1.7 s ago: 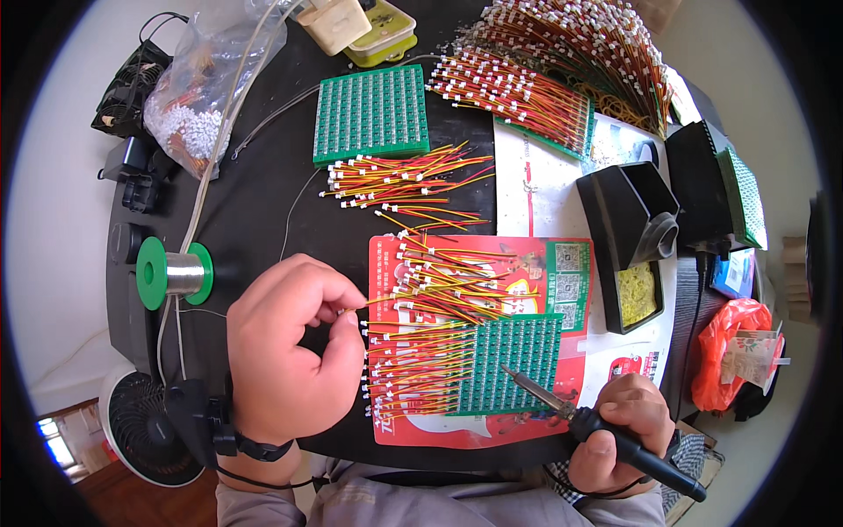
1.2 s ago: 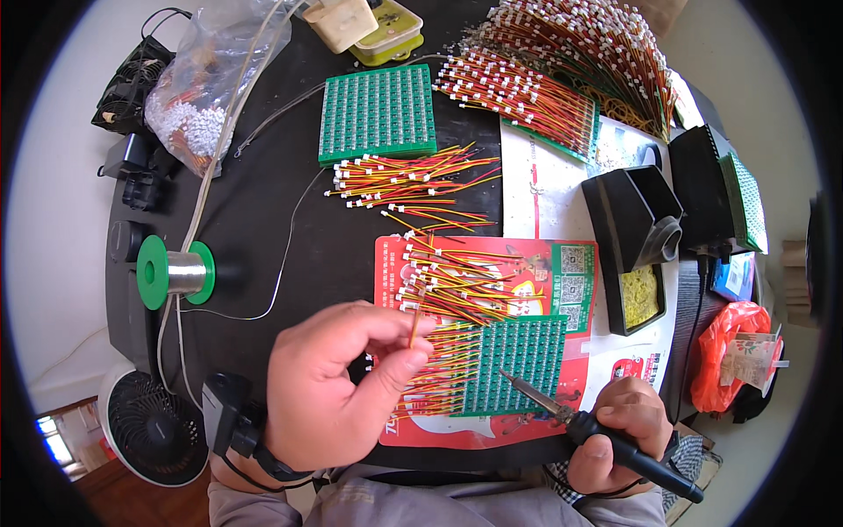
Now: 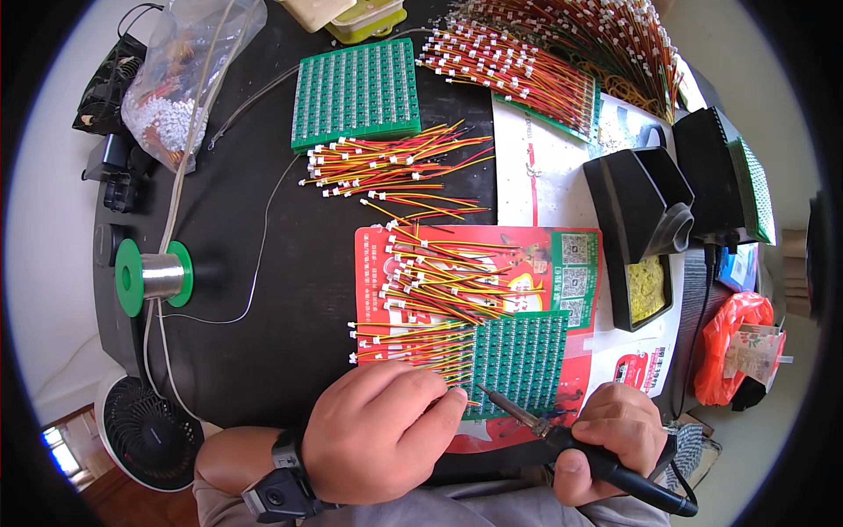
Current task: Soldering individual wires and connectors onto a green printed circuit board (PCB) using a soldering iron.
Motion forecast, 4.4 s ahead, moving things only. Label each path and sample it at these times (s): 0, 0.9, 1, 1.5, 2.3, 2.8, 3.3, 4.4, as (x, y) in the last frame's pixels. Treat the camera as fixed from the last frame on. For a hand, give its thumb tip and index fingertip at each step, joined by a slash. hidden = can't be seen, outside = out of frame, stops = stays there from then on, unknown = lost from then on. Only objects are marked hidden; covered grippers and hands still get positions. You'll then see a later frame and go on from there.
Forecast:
black soldering iron: (580, 449) (572, 447) (572, 447) (577, 450) (570, 448) (575, 450) hidden (608, 439)
left hand: (435, 409)/(458, 397) (431, 405)/(452, 391) (432, 406)/(452, 392) (435, 404)/(454, 394) (434, 411)/(451, 400) (433, 410)/(451, 399) (435, 411)/(453, 397) (386, 316)/(396, 302)

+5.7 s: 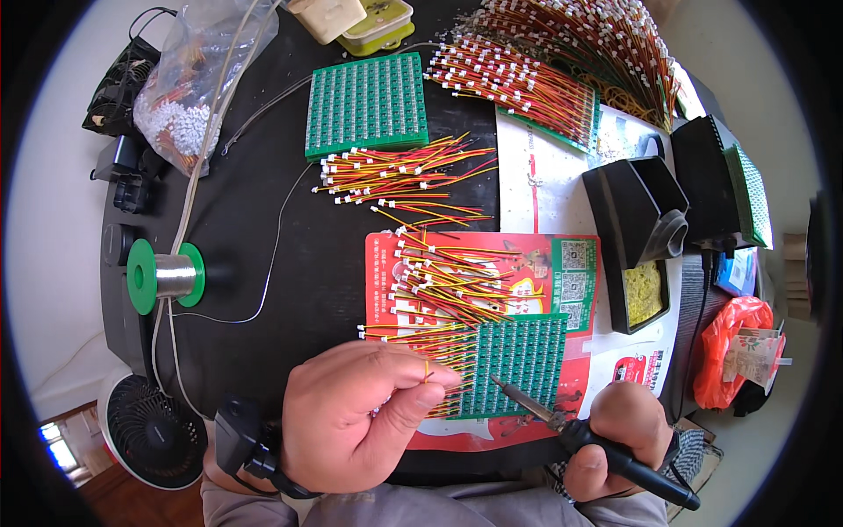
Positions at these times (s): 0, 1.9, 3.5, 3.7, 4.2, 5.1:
black soldering iron: (593, 441) (579, 455) (570, 451) (572, 453) (568, 450) (602, 447)
red-yellow wire with white connector: (427, 373) hidden (461, 392) stops
right hand: (569, 456)/(601, 423) (558, 474)/(589, 433) (536, 452)/(571, 428) (537, 454)/(572, 429) (539, 455)/(572, 430) (590, 462)/(614, 427)

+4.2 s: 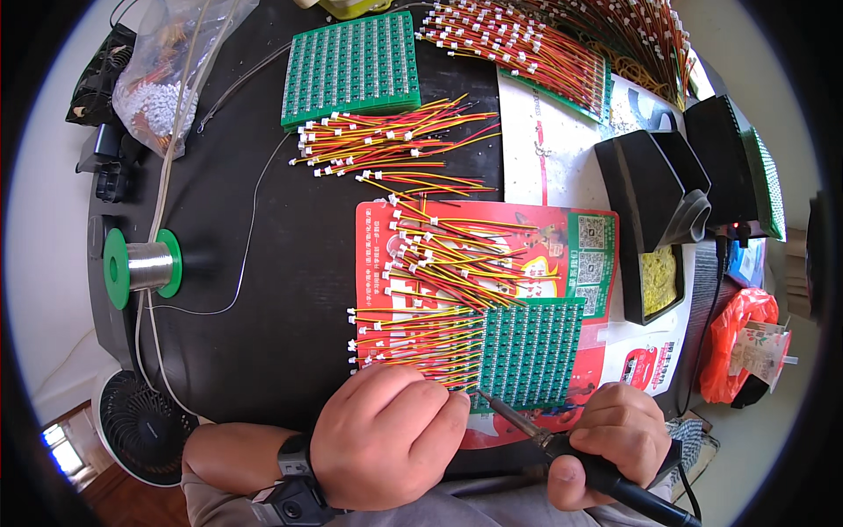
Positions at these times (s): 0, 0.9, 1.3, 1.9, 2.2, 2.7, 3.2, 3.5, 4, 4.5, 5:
black soldering iron: (577, 456) (614, 454) (625, 452) (626, 453) (628, 450) (613, 448) (595, 459) (590, 466) (584, 463) stops
red-yellow wire with white connector: hidden hidden (433, 299) (407, 310) (432, 400) (421, 420) (450, 408) (473, 435) (464, 394) (461, 393) (458, 392)
right hand: (545, 462)/(582, 434) (601, 472)/(626, 431) (614, 462)/(635, 426) (620, 461)/(640, 425) (621, 461)/(639, 424) (606, 456)/(630, 423) (568, 459)/(598, 434) (561, 463)/(593, 442) unknown

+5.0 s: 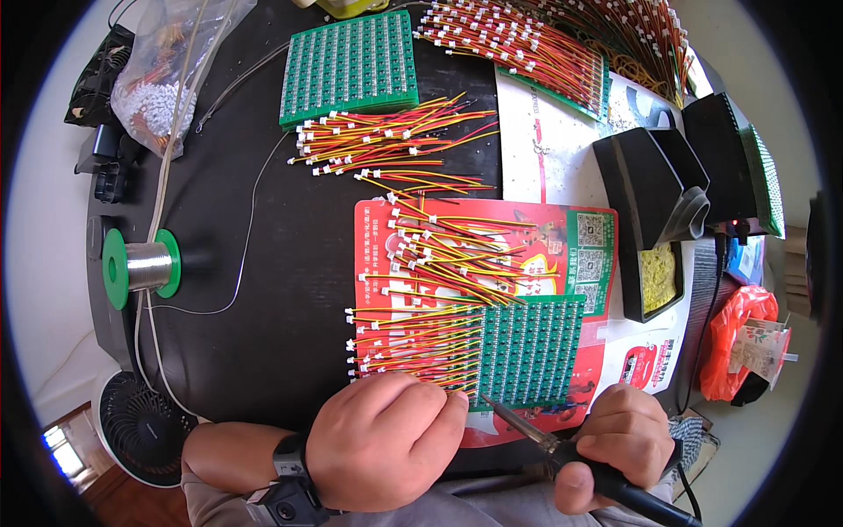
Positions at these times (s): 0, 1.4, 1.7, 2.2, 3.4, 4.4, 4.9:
black soldering iron: (581, 461) (577, 463) (579, 464) (611, 470) (627, 449) (590, 466) (581, 469)
red-yellow wire with white connector: hidden hidden hidden hidden (435, 371) (489, 446) (462, 403)
left hand: (438, 416)/(457, 401) (446, 424)/(454, 407) (447, 425)/(456, 407) (453, 425)/(462, 408) (363, 347)/(384, 344) (452, 434)/(473, 429) (442, 423)/(451, 415)
right hand: (550, 468)/(585, 443) (546, 467)/(582, 442) (545, 468)/(582, 444) (595, 481)/(621, 449) (625, 467)/(644, 425) (559, 469)/(593, 447) (550, 470)/(584, 446)

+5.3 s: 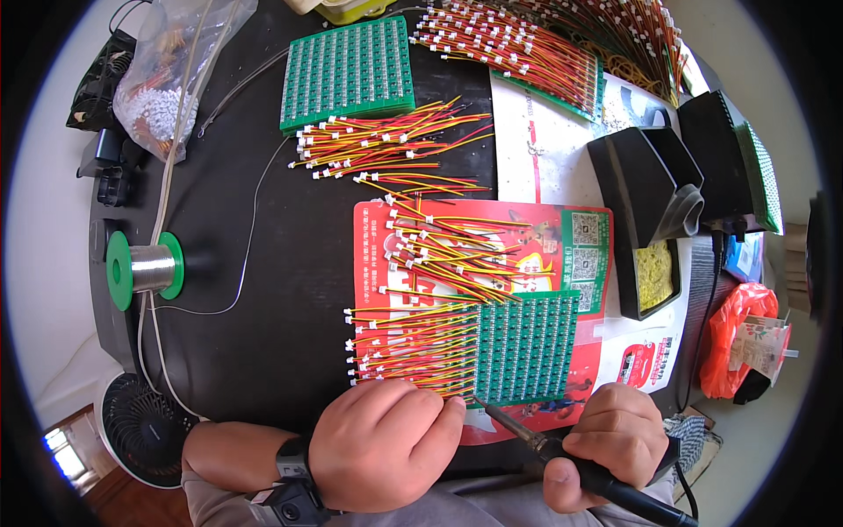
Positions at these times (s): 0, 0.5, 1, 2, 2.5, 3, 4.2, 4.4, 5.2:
black soldering iron: (573, 462) (575, 462) (570, 463) (571, 464) (566, 464) (592, 463) (606, 456) (606, 456) (626, 454)
left hand: (441, 422)/(450, 406) (438, 424)/(449, 404) (441, 422)/(449, 411) (438, 424)/(448, 411) (440, 423)/(447, 410) (442, 415)/(448, 414) (420, 401)/(434, 382) (415, 400)/(432, 380) (431, 421)/(446, 417)
right hand: (541, 461)/(574, 441) (541, 465)/(576, 443) (536, 464)/(570, 442) (535, 467)/(571, 445) (542, 468)/(575, 445) (568, 472)/(598, 445) (584, 466)/(614, 438) (581, 468)/(614, 438) (596, 462)/(631, 433)

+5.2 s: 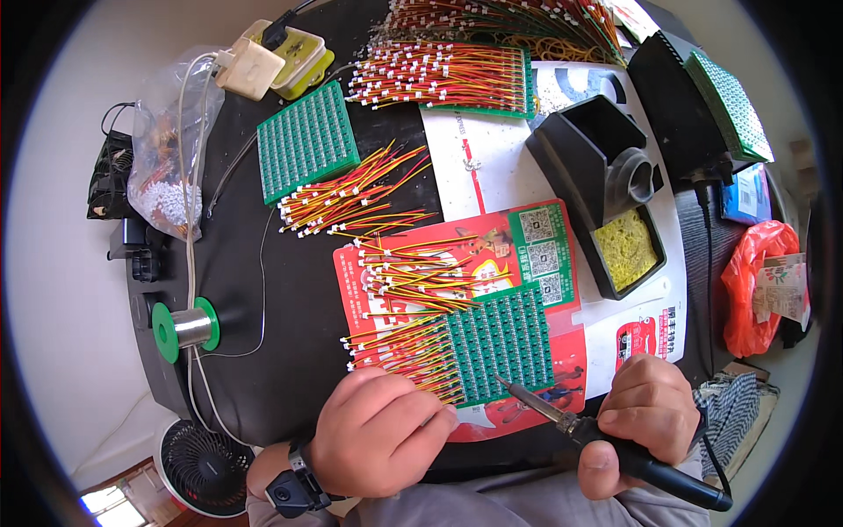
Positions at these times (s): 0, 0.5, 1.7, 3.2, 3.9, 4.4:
black soldering iron: (607, 441) (609, 441) hidden (614, 445) (613, 435) (629, 420)
red-yellow wire with white connector: hidden hidden hidden (425, 300) (435, 339) (437, 339)
left hand: (436, 421)/(444, 416) (444, 407)/(446, 398) (426, 413)/(413, 372) (395, 317)/(391, 314) (401, 353)/(399, 345) (419, 359)/(412, 348)

